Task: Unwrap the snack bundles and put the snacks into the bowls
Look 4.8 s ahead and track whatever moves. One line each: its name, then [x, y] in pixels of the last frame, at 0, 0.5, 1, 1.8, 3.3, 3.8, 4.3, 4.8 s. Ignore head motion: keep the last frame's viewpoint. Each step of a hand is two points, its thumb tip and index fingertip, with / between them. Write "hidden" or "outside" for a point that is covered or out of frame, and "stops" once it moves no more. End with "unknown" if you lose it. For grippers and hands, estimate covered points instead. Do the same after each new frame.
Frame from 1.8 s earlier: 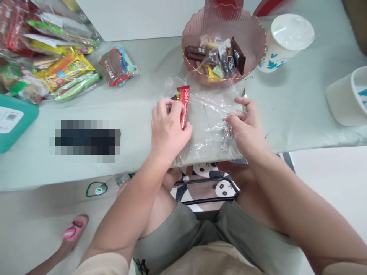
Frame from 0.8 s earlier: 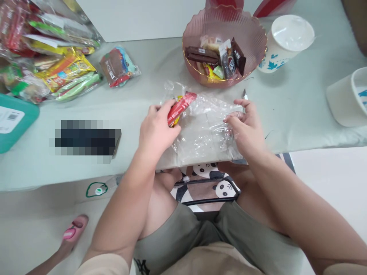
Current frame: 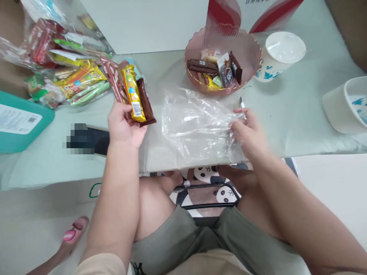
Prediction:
bunch of red, yellow and brown snack bars: [132, 93] [212, 18] [217, 50] stops
clear plastic wrap: [200, 126] [195, 133] [197, 132] [197, 135] [199, 128] [199, 120] [204, 123] [201, 129]
left hand: [140, 107]/[135, 87] [218, 29]/outside [181, 118]/[166, 107] [177, 111]/[176, 108] [166, 104]/[163, 101] [157, 99]/[154, 101] [172, 114]/[172, 111] [162, 95]/[162, 101]
right hand: [231, 126]/[233, 113] [224, 132]/[218, 119] [218, 130]/[220, 132] [223, 127]/[225, 123] [242, 108]/[245, 103] [240, 115]/[241, 111] [239, 118]/[236, 117] [244, 117]/[249, 124]

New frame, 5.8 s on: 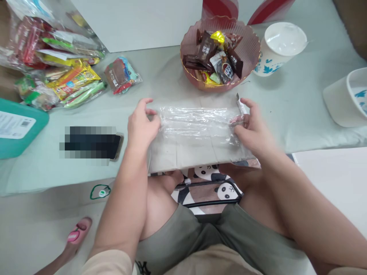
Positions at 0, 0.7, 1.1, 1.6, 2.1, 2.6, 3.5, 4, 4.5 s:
clear plastic wrap: [198, 124] [225, 161] [205, 127] [210, 122] [209, 125] [205, 131] [203, 122] [201, 130] [200, 128]
left hand: [159, 116]/[155, 101] [193, 130]/[200, 117] [204, 129]/[201, 121] [201, 123]/[204, 112] [190, 122]/[192, 125] [199, 131]/[201, 118] [197, 121]/[196, 117] [190, 113]/[189, 125] [199, 128]/[192, 101]
right hand: [233, 130]/[237, 101] [237, 130]/[235, 102] [247, 104]/[240, 98] [210, 131]/[210, 125] [223, 124]/[225, 121] [212, 127]/[219, 113] [214, 125]/[212, 118] [223, 118]/[222, 132] [216, 123]/[215, 116]

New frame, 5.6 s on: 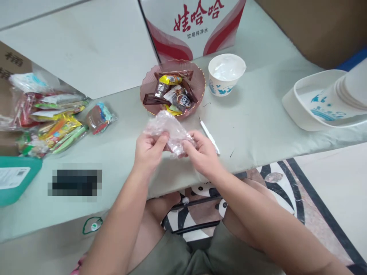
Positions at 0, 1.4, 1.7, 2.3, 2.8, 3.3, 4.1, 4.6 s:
clear plastic wrap: [170, 131] [232, 64] [230, 64] [227, 65] stops
bundle of teal and red snack packets: [100, 117] [100, 117] [100, 117] [100, 117] [103, 120] [123, 131] [166, 147] [171, 142]
white utility knife: [210, 137] [210, 137] [210, 137] [210, 137] [210, 137] [210, 137] [205, 128] [212, 139]
left hand: [168, 129]/[166, 130] [232, 67]/[234, 62] [245, 44]/[235, 56] [122, 142]/[134, 153] [93, 148]/[95, 157] [46, 160]/[69, 170] [164, 156]/[150, 130] [169, 151]/[157, 131]
right hand: [181, 140]/[182, 142] [209, 116]/[211, 119] [206, 120]/[208, 123] [171, 160]/[173, 168] [112, 133]/[94, 125] [117, 144]/[107, 132] [197, 137]/[201, 134] [201, 143]/[198, 140]

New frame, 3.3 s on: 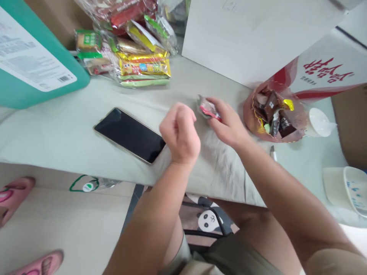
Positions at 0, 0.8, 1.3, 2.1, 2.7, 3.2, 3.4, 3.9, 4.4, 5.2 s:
bundle of teal and red snack packets: [208, 109] [251, 154] [252, 151] [254, 149] [252, 149] [250, 141] [247, 141] [237, 130] [251, 155] [256, 160]
white utility knife: [274, 154] [274, 154] [286, 170] [268, 182] [261, 186] [253, 188] [251, 189] [252, 169] [275, 169] hidden
left hand: [185, 100]/[193, 126] [262, 165]/[258, 133] [260, 161]/[256, 137] [260, 158]/[260, 150] [260, 155]/[258, 147] [262, 150]/[254, 140] [261, 147]/[250, 136] [253, 132]/[238, 122] [263, 170]/[258, 130] [269, 177]/[269, 148]
right hand: [209, 122]/[204, 102] [276, 161]/[275, 159] [288, 170]/[282, 165] [275, 168]/[259, 173] [262, 172]/[255, 181] [249, 174]/[250, 185] [247, 175]/[248, 186] [258, 175]/[250, 179] [274, 168]/[277, 161] [265, 171]/[264, 172]

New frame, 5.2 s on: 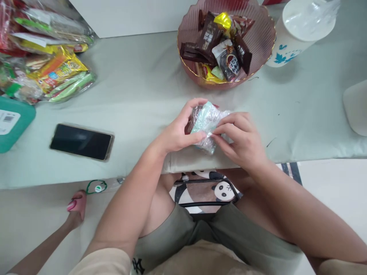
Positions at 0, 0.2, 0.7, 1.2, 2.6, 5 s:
bundle of teal and red snack packets: [205, 125] [206, 123] [207, 121] [207, 131] [191, 107] hidden
clear plastic wrap: [213, 126] [214, 122] [217, 118] [231, 117] [202, 122] [214, 129]
left hand: [209, 140]/[210, 104] [207, 132]/[206, 102] [210, 138]/[207, 104] [202, 140]/[208, 101] [179, 98]/[176, 89] unknown
right hand: [213, 134]/[213, 135] [217, 130]/[215, 134] [217, 128]/[216, 128] [251, 108]/[249, 109] [213, 140]/[214, 144] [232, 114]/[233, 117]

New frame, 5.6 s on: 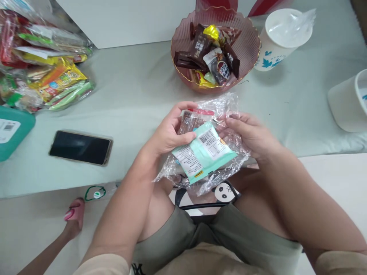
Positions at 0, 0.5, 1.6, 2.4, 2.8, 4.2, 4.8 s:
bundle of teal and red snack packets: [202, 148] [196, 148] [196, 133] [197, 129] [193, 128] [190, 132] [189, 132]
clear plastic wrap: [213, 141] [214, 132] [221, 117] [204, 112] [186, 125] [172, 133] [167, 129]
left hand: [200, 137]/[196, 107] [195, 139]/[196, 111] [195, 122]/[184, 101] [194, 131]/[188, 110] [151, 127]/[149, 112] [155, 109]/[147, 106] [140, 94]/[132, 98]
right hand: [223, 116]/[222, 119] [230, 105]/[229, 116] [262, 98]/[269, 93] [200, 144]/[199, 127] [198, 149]/[193, 127] [197, 152]/[191, 133] [196, 152]/[191, 133]

